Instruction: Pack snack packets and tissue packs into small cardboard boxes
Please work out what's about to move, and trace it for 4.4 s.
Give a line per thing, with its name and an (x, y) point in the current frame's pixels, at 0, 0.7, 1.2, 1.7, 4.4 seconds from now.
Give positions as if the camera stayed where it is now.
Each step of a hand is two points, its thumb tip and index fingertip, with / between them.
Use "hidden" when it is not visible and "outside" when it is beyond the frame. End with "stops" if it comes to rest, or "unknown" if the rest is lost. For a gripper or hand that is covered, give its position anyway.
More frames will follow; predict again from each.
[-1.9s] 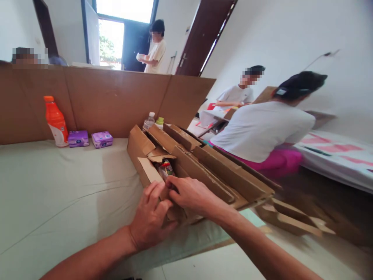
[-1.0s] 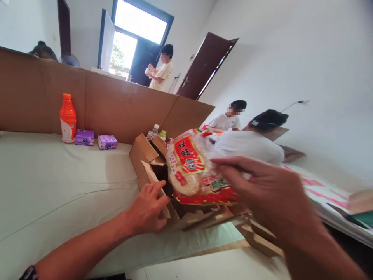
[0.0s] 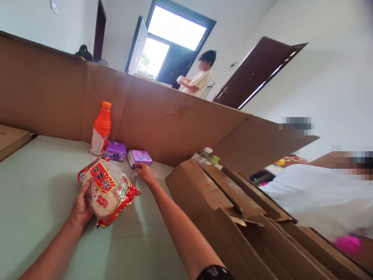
red and clear rice cracker packet: (107, 191) (113, 185) (127, 138) (129, 130) (129, 130)
small brown cardboard box: (245, 250) (245, 250) (245, 250) (249, 270) outside
small brown cardboard box: (195, 191) (195, 191) (195, 191) (195, 191) (213, 187)
left hand: (93, 182)/(97, 175) (95, 180)/(99, 175) (95, 182)/(103, 178) (100, 181)/(106, 176) (207, 195)/(216, 202)
right hand: (132, 165)/(133, 162) (125, 182)/(125, 187) (143, 131)/(140, 128) (271, 222)/(262, 209) (210, 184)/(209, 179)

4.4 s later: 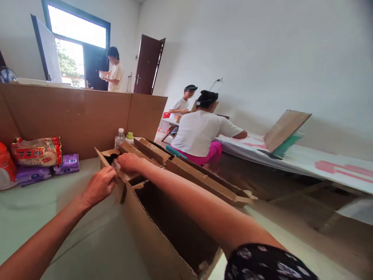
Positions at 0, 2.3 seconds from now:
small brown cardboard box: (115, 171) (127, 166)
left hand: (109, 182)/(115, 184) (174, 187)/(184, 194)
right hand: (114, 170)/(116, 165) (175, 185)/(176, 182)

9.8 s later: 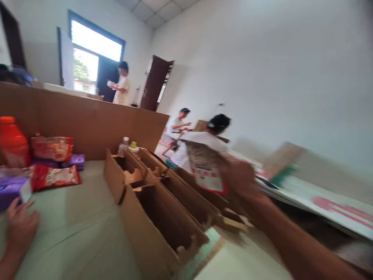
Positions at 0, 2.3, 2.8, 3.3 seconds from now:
white pistachio packet: (205, 166) (52, 191) stops
red walnut snack packet: hidden hidden (153, 148) (54, 157)

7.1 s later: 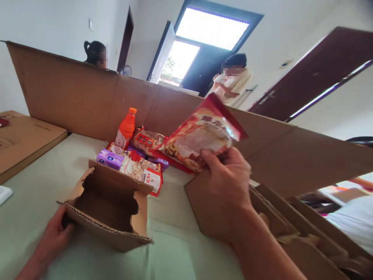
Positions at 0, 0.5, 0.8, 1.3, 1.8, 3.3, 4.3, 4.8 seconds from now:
red walnut snack packet: (201, 136) (131, 179) (128, 192) (115, 205) (115, 205) hidden hidden hidden
small brown cardboard box: (110, 208) (113, 230) (119, 231) (114, 215) (119, 219) (72, 206) (47, 121) hidden
left hand: (75, 220)/(76, 205) (96, 221)/(102, 212) (91, 214)/(93, 209) (68, 212)/(64, 187) (79, 213)/(76, 204) (46, 229)/(47, 211) (49, 121)/(32, 110) unknown
right hand: (200, 149)/(206, 152) (135, 191)/(134, 183) (153, 204)/(147, 208) (156, 198)/(149, 198) (150, 244)/(147, 216) (120, 185)/(115, 174) (100, 208)/(95, 207) (134, 194)/(135, 182)

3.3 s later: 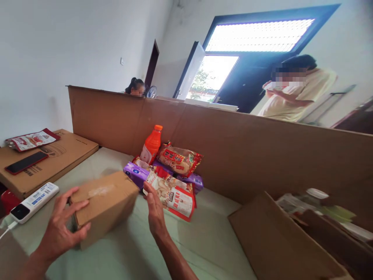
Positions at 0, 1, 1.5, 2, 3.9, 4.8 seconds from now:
red nut snack packet: (182, 184) (182, 184) (182, 184) (182, 184) (182, 184) (222, 166)
small brown cardboard box: (105, 205) (89, 135) hidden hidden (99, 132) (99, 132)
small brown cardboard box: (274, 241) (274, 241) (274, 241) (288, 244) hidden hidden
left hand: (86, 218)/(87, 203) (91, 134)/(80, 127) unknown
right hand: (147, 194)/(142, 184) (126, 216)/(121, 214) (161, 208)/(162, 195) outside (200, 186)/(200, 184) (241, 172)/(235, 175)

